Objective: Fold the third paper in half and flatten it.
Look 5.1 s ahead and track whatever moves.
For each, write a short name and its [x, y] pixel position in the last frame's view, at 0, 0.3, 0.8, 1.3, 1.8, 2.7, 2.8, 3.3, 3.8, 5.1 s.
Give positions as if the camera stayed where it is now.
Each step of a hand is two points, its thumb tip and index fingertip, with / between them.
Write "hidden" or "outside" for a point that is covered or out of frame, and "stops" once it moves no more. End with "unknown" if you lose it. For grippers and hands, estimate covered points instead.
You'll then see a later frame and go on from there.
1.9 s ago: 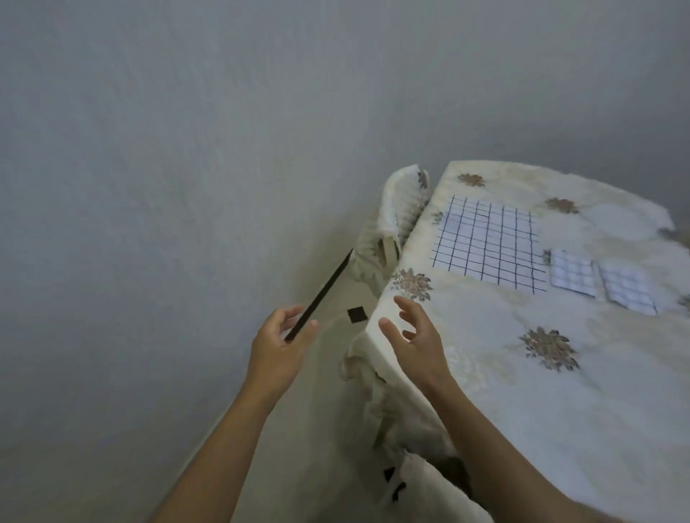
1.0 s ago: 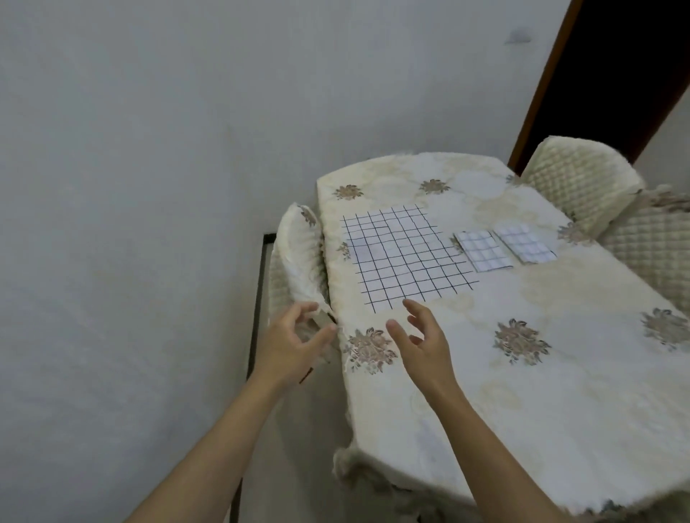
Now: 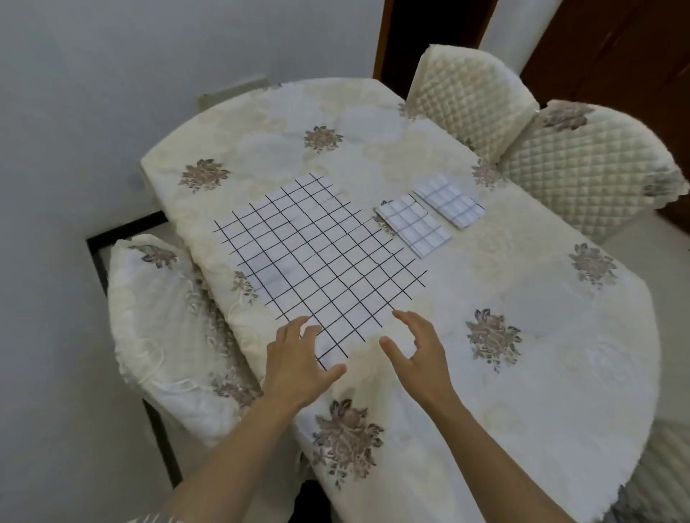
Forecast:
white grid-patterned paper: [318, 262] [318, 262] [318, 262] [318, 262] [318, 258] [321, 281] [323, 286] [337, 307] [365, 328] [340, 299]
left hand: [346, 363]/[320, 324] [334, 381]/[312, 347] [327, 375]/[315, 358] [307, 367]/[309, 362] [312, 351]/[313, 348] [327, 375]/[322, 385] [328, 384]/[323, 393] [332, 414]/[330, 422] [345, 431]/[345, 437] [256, 300]/[253, 301]
right hand: [384, 336]/[394, 310] [364, 343]/[373, 314] [354, 365]/[360, 324] [354, 362]/[359, 323] [351, 345]/[347, 335] [374, 353]/[369, 353] [387, 352]/[383, 354] [449, 363]/[450, 367] [479, 395]/[483, 397] [415, 255]/[414, 258]

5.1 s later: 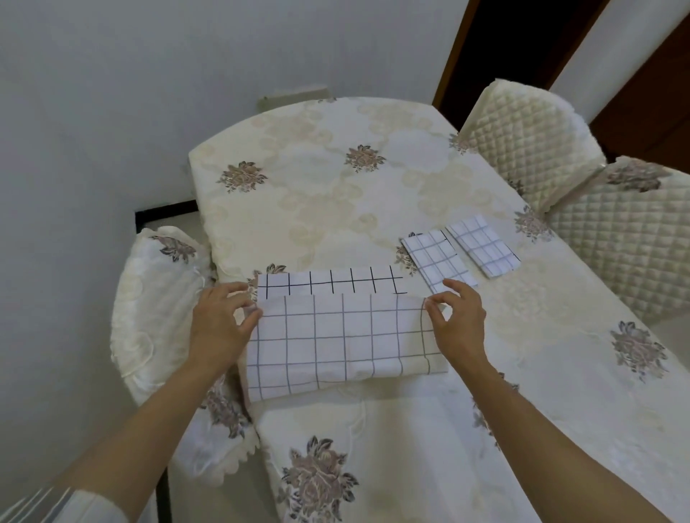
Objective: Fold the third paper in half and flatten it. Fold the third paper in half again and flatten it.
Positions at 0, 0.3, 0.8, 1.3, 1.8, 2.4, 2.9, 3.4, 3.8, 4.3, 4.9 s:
white grid-patterned paper: [343, 329] [336, 321] stops
left hand: [255, 315]/[252, 315] [258, 283]/[253, 284] [275, 294]/[267, 272] [317, 354]/[321, 326] [333, 354]/[324, 316] [314, 370]/[310, 322] [295, 373]/[297, 321] [262, 370]/[278, 314] [261, 380]/[280, 321] [256, 349]/[282, 287] [250, 336]/[287, 290]
right hand: [430, 302]/[427, 304] [411, 276]/[409, 276] [388, 288]/[392, 272] [343, 336]/[344, 305] [338, 345]/[346, 309] [381, 350]/[393, 319] [406, 352]/[413, 329] [436, 365]/[424, 337] [401, 382]/[401, 352] [323, 390]/[344, 364] [298, 367]/[331, 352]

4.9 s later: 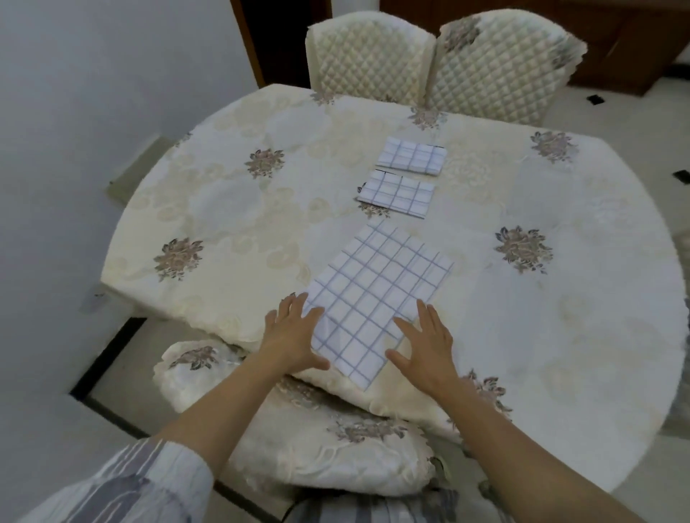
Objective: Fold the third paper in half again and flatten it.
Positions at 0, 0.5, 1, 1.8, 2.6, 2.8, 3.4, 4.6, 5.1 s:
white grid-patterned paper: [374, 298] [374, 298] [374, 298] [368, 293] [376, 294] [378, 292] [384, 285] [392, 279] [393, 280]
left hand: [331, 363]/[321, 305] [326, 368]/[338, 321] [329, 388]/[334, 357] [337, 358]/[340, 354] [325, 336]/[324, 333] [327, 327]/[327, 327] [336, 296]/[336, 294] [344, 283]/[345, 259] [344, 282]/[327, 270]
right hand: [387, 348]/[397, 316] [349, 387]/[378, 346] [354, 393]/[380, 347] [362, 382]/[375, 350] [387, 359]/[397, 357] [388, 361]/[402, 342] [415, 340]/[413, 326] [418, 316]/[417, 325] [422, 319]/[420, 327]

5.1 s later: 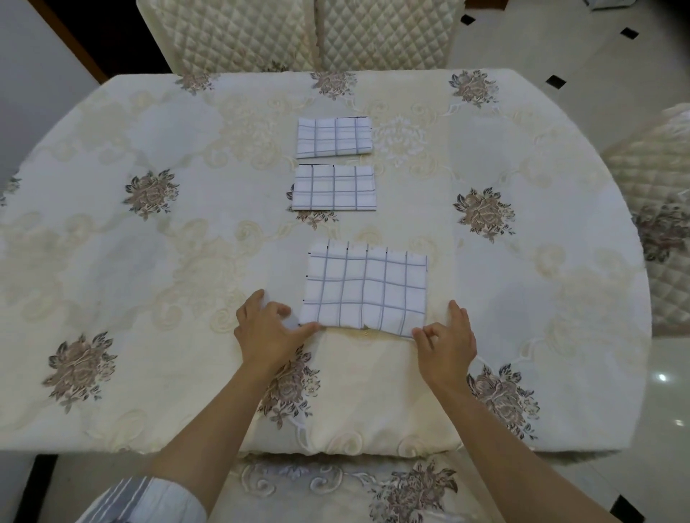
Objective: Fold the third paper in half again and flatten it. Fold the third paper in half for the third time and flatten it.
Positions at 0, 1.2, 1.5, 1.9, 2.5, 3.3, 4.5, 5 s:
left hand: [319, 323]/[290, 311] [312, 308]/[308, 313] [307, 300]/[306, 306] [320, 315]/[302, 300] [304, 309]/[298, 309] [370, 324]/[354, 282] [328, 332]/[315, 295] [347, 345]/[359, 311]
right hand: [416, 329]/[417, 338] [419, 331]/[421, 339] [420, 332]/[421, 340] [420, 331]/[421, 340] [422, 331]/[422, 341] [391, 330]/[410, 298] [396, 327]/[419, 288] [394, 331]/[414, 291]

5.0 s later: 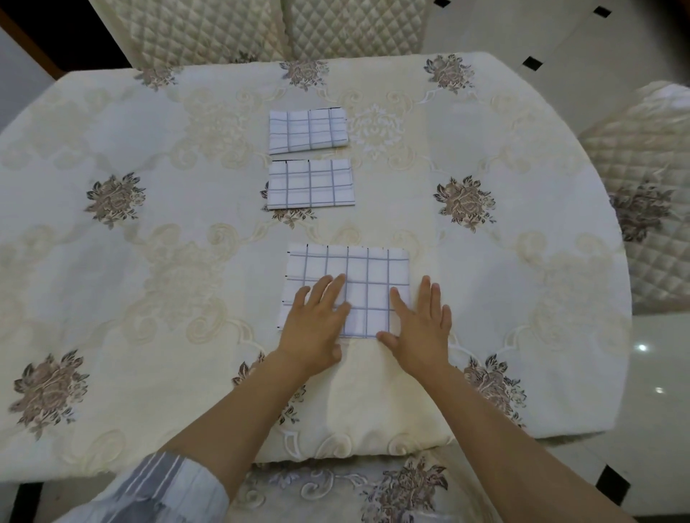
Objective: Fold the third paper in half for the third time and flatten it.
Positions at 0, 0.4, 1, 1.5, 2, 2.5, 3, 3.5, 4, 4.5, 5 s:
white grid-patterned paper: [346, 290] [346, 290] [345, 289] [334, 298] [293, 321] [289, 333] [283, 332] [272, 312] stops
left hand: [331, 346]/[342, 311] [330, 338]/[338, 317] [338, 331]/[345, 329] [315, 331]/[315, 339] [265, 368]/[266, 368] [248, 372]/[256, 368] [246, 369]/[253, 365] [244, 356]/[245, 367] [242, 354]/[242, 369] [247, 356]/[239, 331] [253, 355]/[219, 312]
right hand: [379, 328]/[397, 287] [380, 328]/[396, 285] [381, 323]/[398, 285] [380, 341]/[368, 319] [327, 371]/[324, 372] [345, 347]/[337, 327] [331, 322]/[321, 320] [316, 310]/[326, 317] [315, 305]/[324, 313] [279, 330]/[272, 302] [294, 323]/[290, 289]

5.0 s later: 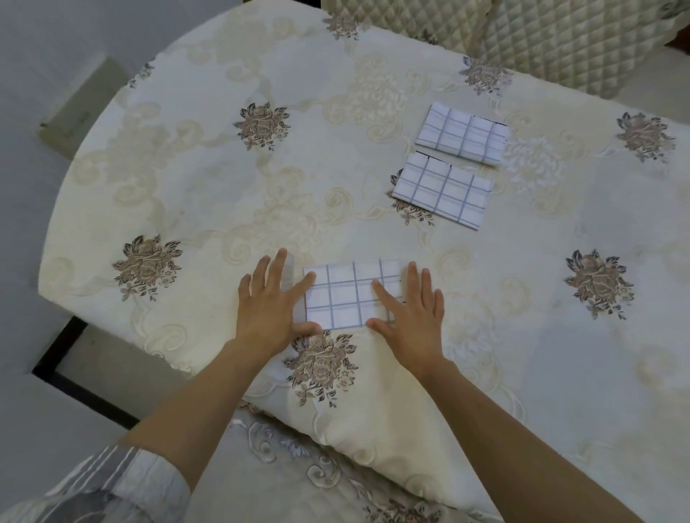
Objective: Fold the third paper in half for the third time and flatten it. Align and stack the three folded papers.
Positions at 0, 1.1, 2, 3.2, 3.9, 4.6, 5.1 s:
white grid-patterned paper: [353, 294] [358, 295] [357, 295] [371, 278] [431, 258] [415, 264] [420, 253]
left hand: [321, 325]/[309, 271] [320, 336]/[321, 295] [325, 339]/[316, 303] [333, 287]/[330, 280] [393, 233]/[387, 239] [363, 271]/[365, 271] [358, 253]/[361, 252]
right hand: [370, 315]/[379, 281] [383, 336]/[391, 286] [380, 330]/[392, 287] [402, 293]/[397, 288] [469, 274]/[463, 270] [449, 310]/[451, 303] [454, 300]/[456, 296]

